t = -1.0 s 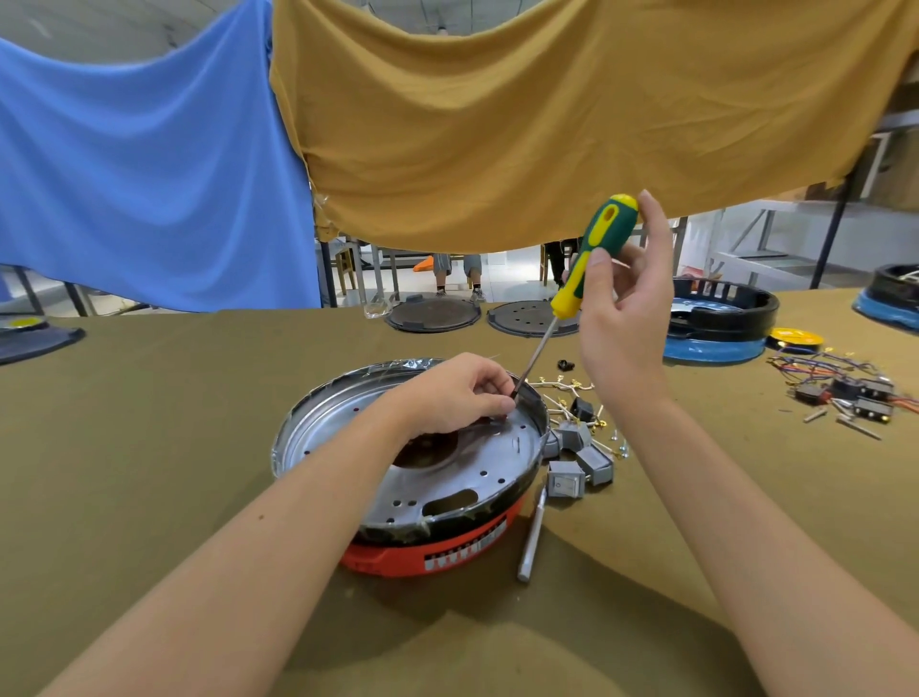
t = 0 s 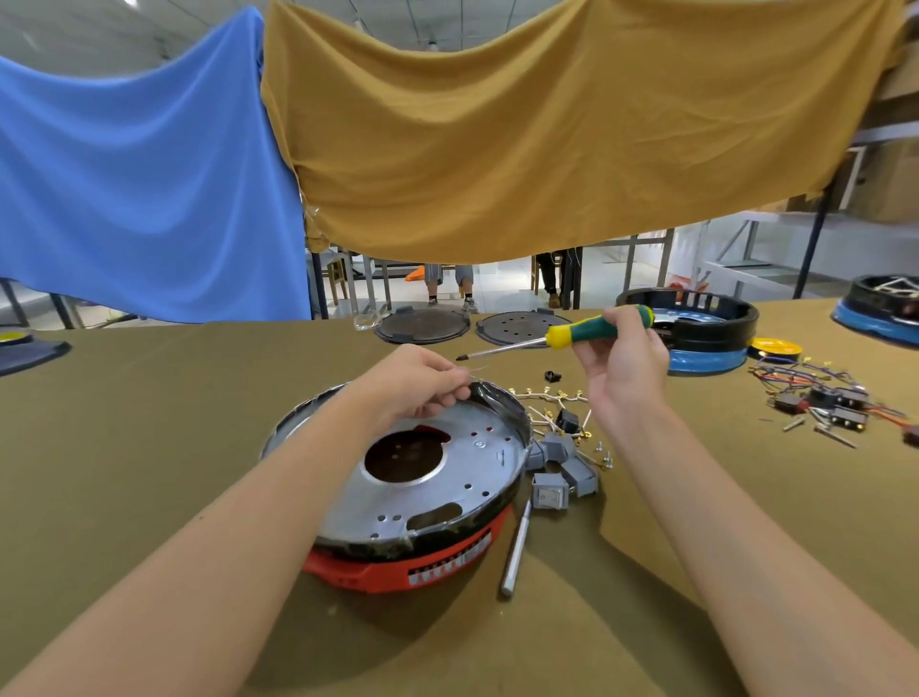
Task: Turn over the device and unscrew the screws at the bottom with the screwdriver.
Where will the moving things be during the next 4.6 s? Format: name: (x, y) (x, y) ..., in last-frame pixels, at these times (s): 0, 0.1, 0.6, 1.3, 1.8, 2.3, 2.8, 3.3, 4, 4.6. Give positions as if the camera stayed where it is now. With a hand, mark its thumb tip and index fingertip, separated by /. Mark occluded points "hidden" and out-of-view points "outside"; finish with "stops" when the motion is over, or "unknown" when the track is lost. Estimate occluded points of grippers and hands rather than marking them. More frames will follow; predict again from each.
green and yellow screwdriver: (572, 333) (567, 331) (512, 334) (483, 326) (543, 318) (599, 384) (607, 370) (567, 378) (567, 412) (549, 447)
round metal plate with black rim: (399, 463) (399, 463) (399, 463) (399, 463) (399, 463) (399, 463) (399, 463) (397, 454) (385, 444) (392, 437)
small screw: (475, 369) (466, 377) (451, 389) (461, 380) hidden hidden hidden hidden hidden hidden
left hand: (466, 376)/(470, 388) (456, 373)/(460, 387) (447, 387)/(452, 402) (461, 376)/(464, 395) (456, 405)/(443, 416) (459, 458)/(434, 467) (453, 456)/(434, 467) (313, 427)/(317, 432) (310, 420)/(308, 430) (320, 408)/(322, 417)
right hand: (600, 313)/(609, 310) (598, 312)/(607, 316) (527, 349)/(528, 334) (456, 392)/(477, 372) (521, 377)/(534, 357) (595, 447)/(598, 425) (590, 417)/(603, 410) (516, 401)/(535, 404) (557, 397)/(552, 416) (558, 410)/(537, 410)

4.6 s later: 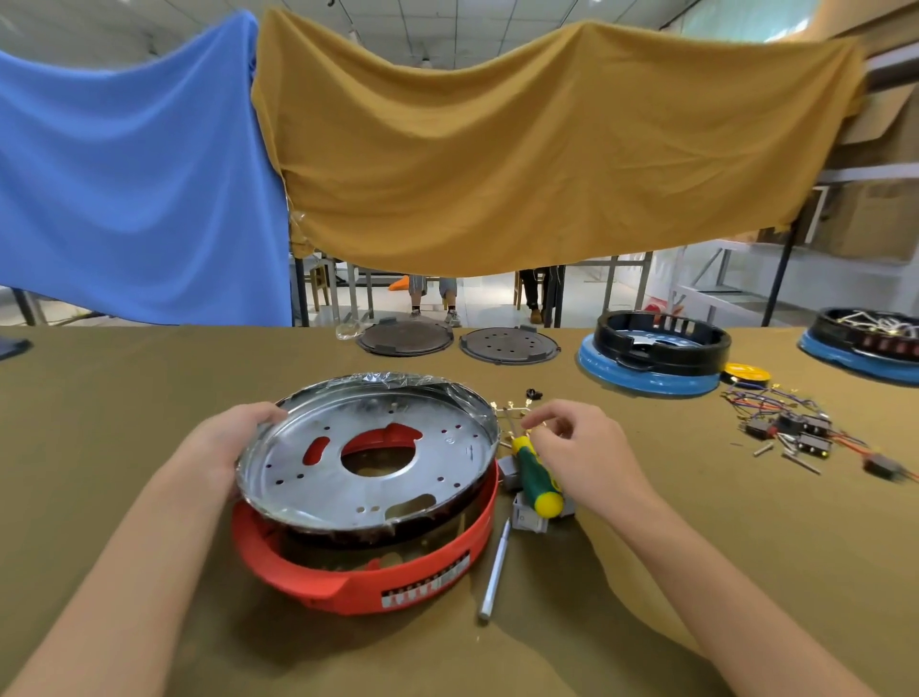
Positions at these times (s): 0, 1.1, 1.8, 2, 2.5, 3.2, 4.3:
round metal plate with black rim: (372, 454) (301, 332) (308, 374) (258, 413) (299, 458) (324, 446) (324, 446)
red plastic ring housing: (368, 526) (348, 481) (486, 409) (490, 408) (481, 411) (375, 414) (390, 418)
left hand: (298, 421)/(299, 430) (243, 377)/(243, 380) (227, 427)/(225, 410) (149, 430)/(153, 419) (244, 438)/(225, 404) (273, 497)/(245, 477) (283, 525)/(276, 487)
right hand: (539, 430)/(519, 430) (430, 505)/(431, 518) (527, 427)/(517, 407) (539, 415)/(525, 399) (517, 428)/(506, 404) (415, 448)/(398, 440) (442, 508)/(436, 503)

